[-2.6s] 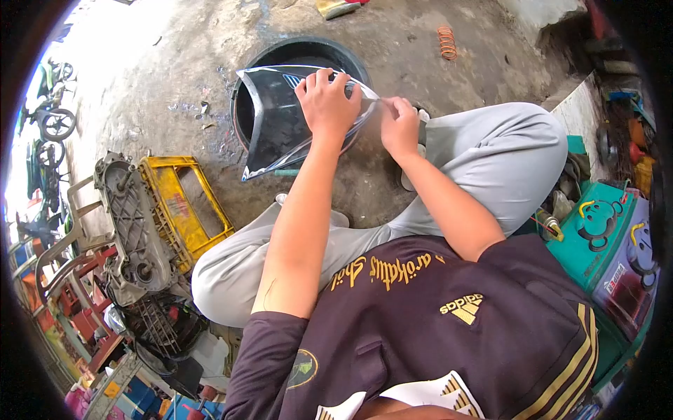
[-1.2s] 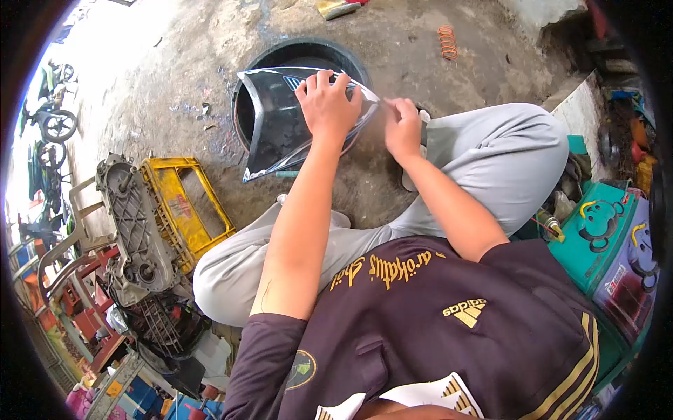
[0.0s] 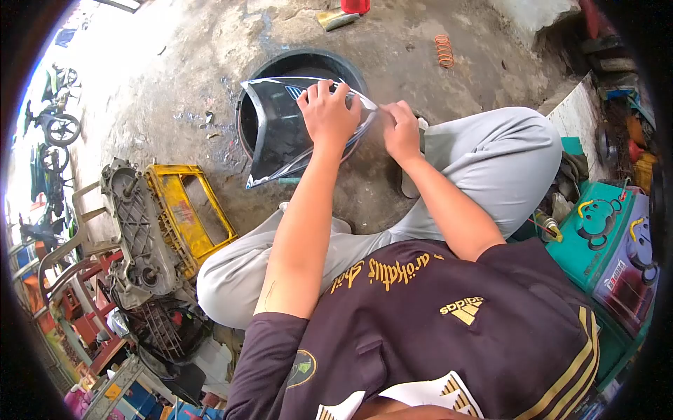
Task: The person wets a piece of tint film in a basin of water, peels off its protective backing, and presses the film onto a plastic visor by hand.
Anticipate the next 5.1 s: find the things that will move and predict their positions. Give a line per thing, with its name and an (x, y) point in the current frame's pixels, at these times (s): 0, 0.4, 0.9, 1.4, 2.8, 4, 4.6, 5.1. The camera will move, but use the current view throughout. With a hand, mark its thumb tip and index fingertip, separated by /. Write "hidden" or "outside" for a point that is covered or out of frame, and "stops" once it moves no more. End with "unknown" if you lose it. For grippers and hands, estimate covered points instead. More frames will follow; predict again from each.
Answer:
left hand: (355, 97)/(345, 89) (355, 97)/(345, 92) (353, 100)/(341, 86) (346, 131)/(332, 109) (326, 152)/(332, 121) (326, 155)/(333, 122) unknown

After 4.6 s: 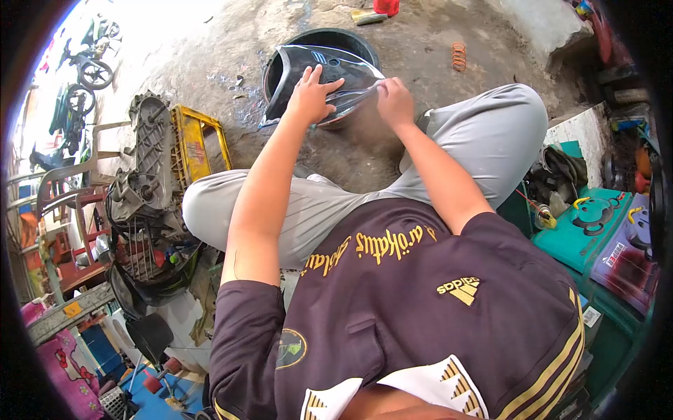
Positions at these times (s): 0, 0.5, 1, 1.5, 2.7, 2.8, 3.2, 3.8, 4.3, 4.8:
right hand: (380, 86)/(381, 86) (383, 85)/(383, 83) (372, 89)/(373, 87) (376, 86)/(379, 86) (382, 85)/(384, 84) (368, 91)/(369, 89) (363, 97)/(367, 95) (368, 90)/(371, 87) (372, 87)/(375, 85) (378, 86)/(382, 85)

